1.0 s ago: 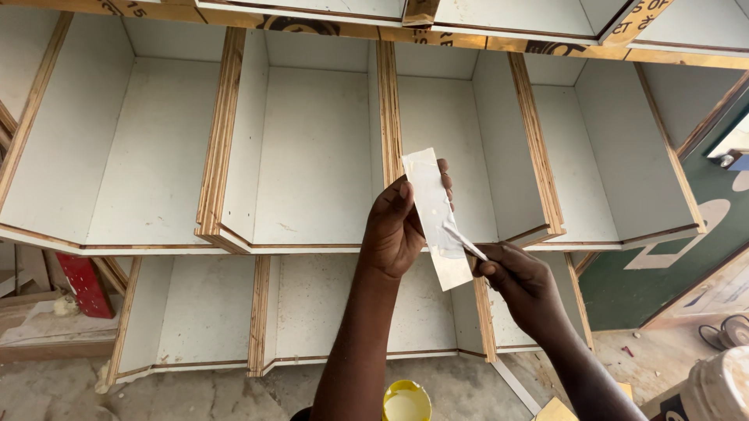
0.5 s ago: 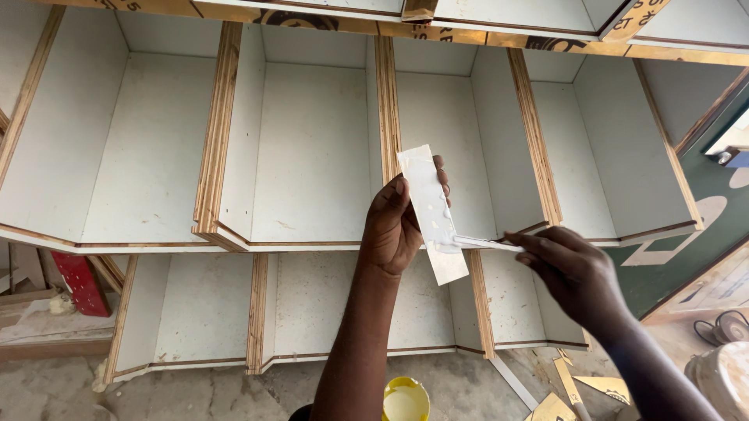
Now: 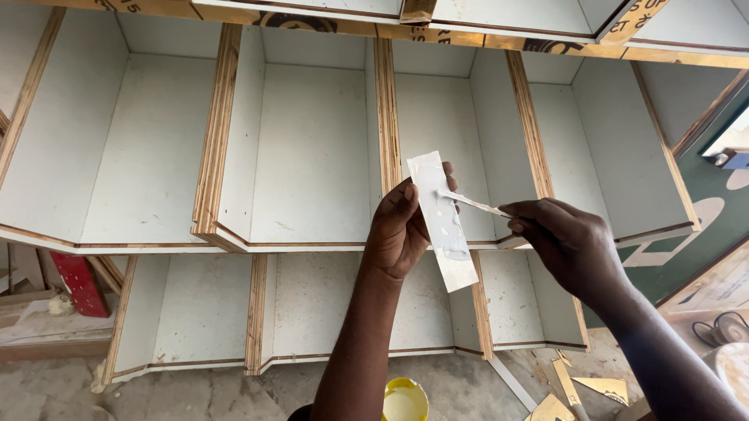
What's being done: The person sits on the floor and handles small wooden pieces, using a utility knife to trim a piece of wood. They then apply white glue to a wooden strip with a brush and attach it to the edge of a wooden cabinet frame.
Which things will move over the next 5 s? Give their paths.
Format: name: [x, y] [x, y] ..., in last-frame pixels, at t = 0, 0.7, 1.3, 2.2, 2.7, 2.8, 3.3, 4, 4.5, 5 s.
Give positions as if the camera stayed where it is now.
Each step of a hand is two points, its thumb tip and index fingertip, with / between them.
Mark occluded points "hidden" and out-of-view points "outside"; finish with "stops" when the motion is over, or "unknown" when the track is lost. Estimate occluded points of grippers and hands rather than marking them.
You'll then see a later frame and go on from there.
thin glue brush: [486, 208] [481, 238] [493, 265] [505, 273] [521, 295] [520, 280] [490, 232] [502, 303] [504, 259] [506, 256]
left hand: [412, 186]/[438, 167] [413, 185]/[439, 168] [409, 181]/[434, 164] [417, 188]/[441, 173] [409, 182]/[434, 165] [415, 183]/[441, 168] [430, 187]/[456, 171] [415, 181]/[438, 162] [416, 190]/[440, 172] [419, 195]/[445, 178]
right hand: [517, 225]/[512, 212] [507, 256]/[503, 238] [513, 284]/[513, 265] [512, 287]/[510, 271] [541, 306]/[535, 290] [541, 294]/[538, 281] [514, 250]/[512, 236] [524, 315]/[516, 302] [524, 284]/[511, 289] [523, 278]/[509, 282]

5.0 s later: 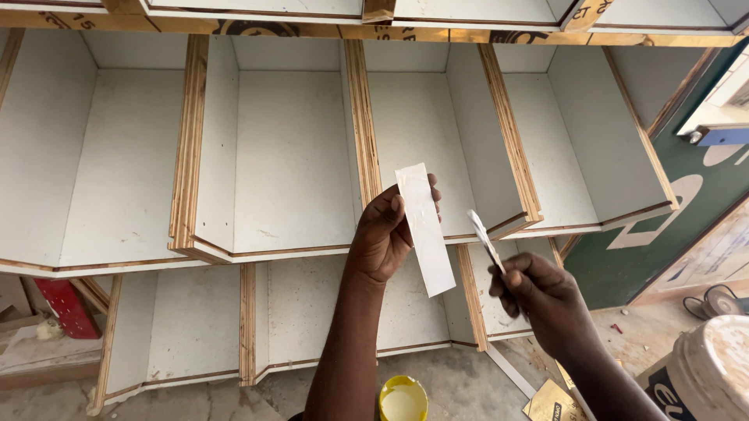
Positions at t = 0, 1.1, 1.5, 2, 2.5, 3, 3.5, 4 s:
white laminate strip: [426, 230] [443, 242] [441, 249] [433, 247] [434, 249] [435, 248] [436, 249] [442, 248]
thin glue brush: [491, 251] [468, 230] [483, 219] [500, 193] [492, 204] [502, 210] [497, 210] [537, 188]
left hand: [399, 198]/[425, 178] [425, 214]/[445, 195] [427, 210]/[453, 200] [421, 207]/[448, 201] [422, 209]/[448, 204] [421, 206]/[447, 200] [426, 208]/[453, 206] [430, 212]/[452, 207]
right hand: [509, 273]/[497, 277] [488, 258]/[488, 259] [503, 241]/[511, 234] [524, 213]/[532, 209] [520, 213]/[529, 209] [529, 224]/[538, 217] [529, 215]/[539, 211] [558, 218]/[558, 218]

